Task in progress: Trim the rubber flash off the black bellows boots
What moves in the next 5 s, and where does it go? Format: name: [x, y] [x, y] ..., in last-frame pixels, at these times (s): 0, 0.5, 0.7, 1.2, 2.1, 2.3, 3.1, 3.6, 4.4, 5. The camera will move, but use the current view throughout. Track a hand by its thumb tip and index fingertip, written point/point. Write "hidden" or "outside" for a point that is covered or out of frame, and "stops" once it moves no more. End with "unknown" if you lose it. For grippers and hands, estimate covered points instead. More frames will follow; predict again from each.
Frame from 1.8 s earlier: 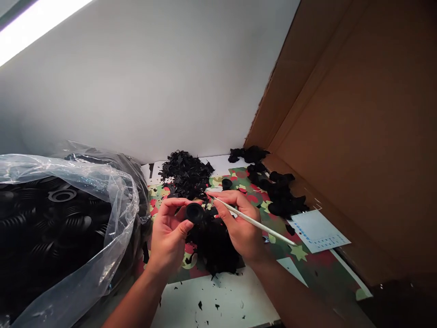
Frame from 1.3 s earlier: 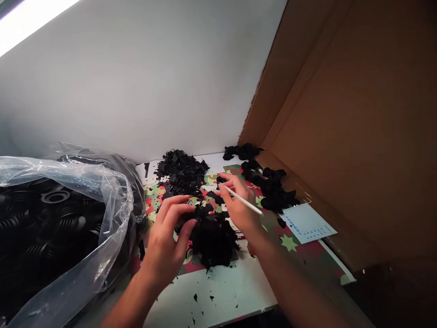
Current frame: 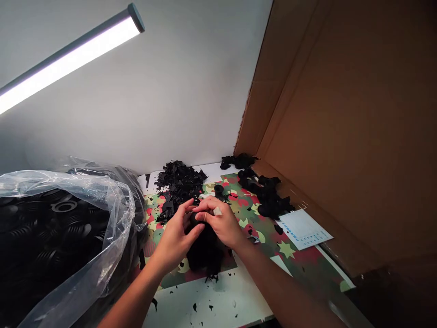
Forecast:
white stick-shaped trimming tool: [217, 211] [215, 214] [217, 206] [220, 207] [224, 210] [219, 214] [208, 224] [214, 205] [218, 236] [220, 231]
black rubber bellows boot: [195, 221] [196, 218] [199, 217] [196, 229] [196, 216] [193, 215] [190, 217] [172, 212] [195, 219] [188, 221]
left hand: [202, 224]/[196, 202] [201, 216]/[202, 212] [200, 215]/[202, 217] [206, 229]/[206, 226] [196, 221]/[191, 213] [198, 219]/[193, 211] [184, 210]/[188, 211] [168, 208]/[169, 202] [193, 224]/[190, 216] [198, 228]/[191, 214]
right hand: [192, 212]/[194, 215] [204, 205]/[203, 213] [204, 205]/[203, 211] [210, 194]/[216, 203] [199, 208]/[205, 220] [195, 212]/[199, 221] [204, 212]/[202, 219] [207, 199]/[207, 206] [201, 212]/[196, 217] [195, 216]/[194, 215]

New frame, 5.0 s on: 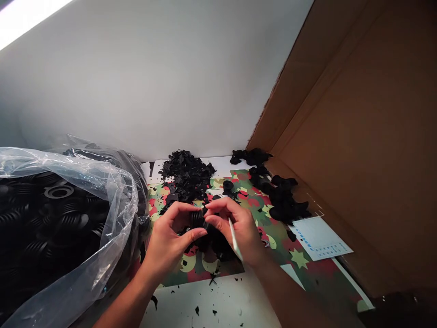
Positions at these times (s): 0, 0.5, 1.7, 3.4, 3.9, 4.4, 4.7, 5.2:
white stick-shaped trimming tool: [234, 236] [245, 212] [212, 233] [234, 204] [285, 197] [269, 209] [243, 217] [245, 225]
black rubber bellows boot: hidden hidden hidden hidden [211, 225] [199, 217] [195, 217] [193, 219]
left hand: [208, 230]/[201, 213] [206, 227]/[198, 217] [205, 220]/[199, 217] unknown
right hand: [205, 215]/[204, 213] [204, 218]/[207, 214] [224, 201]/[218, 206] [222, 197]/[220, 208] [286, 180]/[239, 191] [231, 191]/[230, 195] [209, 209]/[214, 216] [208, 215]/[212, 223]

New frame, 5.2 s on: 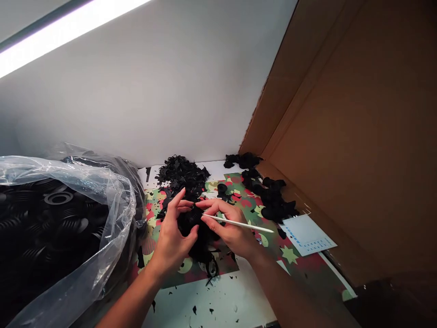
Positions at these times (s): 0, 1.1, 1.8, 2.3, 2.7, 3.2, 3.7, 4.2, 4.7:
white stick-shaped trimming tool: [237, 223] [233, 210] [234, 222] [236, 232] [231, 242] [239, 232] [241, 238] [230, 253] [251, 236]
left hand: [194, 224]/[184, 191] [196, 221]/[195, 216] [198, 219]/[191, 208] [196, 221]/[190, 212] [196, 221]/[191, 212] [198, 219]/[188, 212] [195, 219]/[185, 212] [195, 219]/[187, 215] [194, 215]/[183, 214]
right hand: [203, 216]/[206, 223] [216, 201]/[215, 209] [201, 218]/[206, 227] [203, 218]/[205, 226] [203, 216]/[201, 226] [205, 217]/[207, 226] [202, 220]/[204, 228] [202, 222]/[199, 231] [216, 202]/[205, 200]

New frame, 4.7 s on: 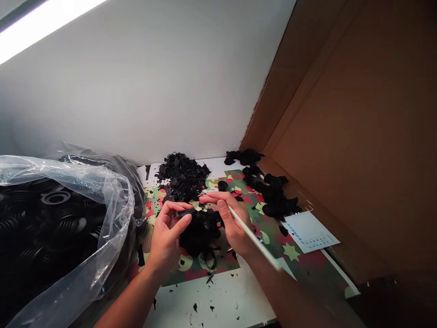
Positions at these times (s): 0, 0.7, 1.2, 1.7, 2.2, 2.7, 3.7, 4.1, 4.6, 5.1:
white stick-shaped trimming tool: [251, 235] [209, 241] [223, 218] [211, 243] [232, 220] [224, 240] [212, 243] [209, 238] [212, 244] [232, 213]
black rubber bellows boot: [182, 218] [188, 222] [189, 224] [188, 221] [193, 228] [198, 219] [192, 218] [196, 216] [192, 220] [197, 233]
left hand: [193, 214]/[182, 213] [198, 222]/[197, 217] [199, 223]/[199, 220] [197, 221]/[198, 219] [202, 226]/[202, 225] [202, 222]/[198, 212] [186, 212]/[190, 206] [198, 221]/[195, 209] [198, 223]/[194, 223] [208, 230]/[200, 237]
right hand: [216, 201]/[204, 198] [198, 216]/[198, 221] [212, 205]/[212, 211] [198, 212]/[196, 215] [223, 196]/[222, 205] [202, 215]/[201, 210] [195, 218]/[195, 213] [201, 216]/[200, 221] [195, 215]/[196, 213] [218, 193]/[220, 204]

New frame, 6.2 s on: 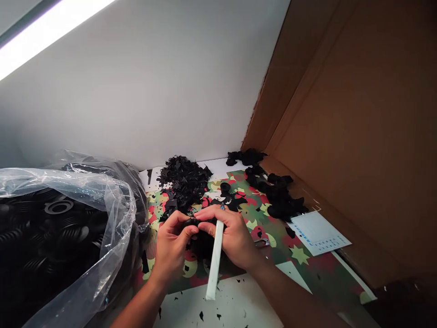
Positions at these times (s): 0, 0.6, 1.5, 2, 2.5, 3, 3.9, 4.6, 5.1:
white stick-shaped trimming tool: [216, 255] [220, 230] [206, 243] [225, 228] [229, 259] [231, 257] [228, 264] [243, 266] [250, 229]
black rubber bellows boot: [191, 225] [187, 230] [190, 224] [187, 218] [194, 222] [200, 225] [195, 226] [196, 227] [188, 220]
left hand: [199, 224]/[193, 231] [196, 224]/[192, 227] [194, 224]/[192, 228] [184, 219]/[190, 211] [197, 225]/[194, 215] [204, 229]/[200, 216] [201, 229]/[198, 220] [197, 234]/[195, 220] [184, 218]/[196, 220]
right hand: [198, 222]/[195, 221] [213, 205]/[210, 211] [206, 213]/[202, 219] [215, 204]/[213, 209] [201, 219]/[200, 224] [214, 214]/[209, 217] [203, 229]/[205, 235] [210, 228]/[216, 232] [230, 190]/[223, 198]

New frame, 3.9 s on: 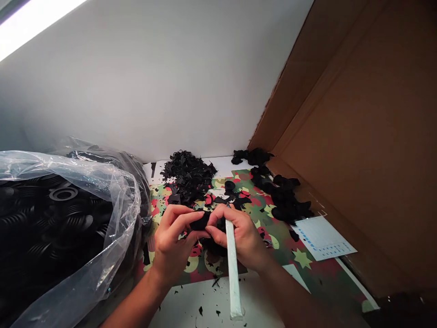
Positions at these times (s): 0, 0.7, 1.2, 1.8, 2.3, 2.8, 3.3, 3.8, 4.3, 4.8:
white stick-shaped trimming tool: [232, 261] [248, 265] [257, 228] [240, 231] [234, 244] [226, 266] [251, 250] [232, 260] [240, 245] [244, 213]
black rubber bellows boot: hidden hidden hidden hidden [202, 210] [195, 214] [195, 220] [191, 226] [194, 223] [195, 225]
left hand: [206, 225]/[204, 216] [204, 230]/[200, 215] [190, 212]/[202, 216] [182, 234]/[184, 222] [205, 215]/[193, 218] [195, 208]/[193, 219] [196, 226]/[195, 200] [196, 230]/[193, 192] [204, 221]/[201, 205] [199, 223]/[201, 211]
right hand: [207, 225]/[209, 231] [216, 224]/[221, 229] [238, 188]/[230, 195] [223, 218]/[227, 211] [209, 218]/[217, 217] [200, 231]/[200, 224] [211, 222]/[209, 222] [203, 227]/[200, 235] [207, 220]/[206, 229] [221, 206]/[221, 214]

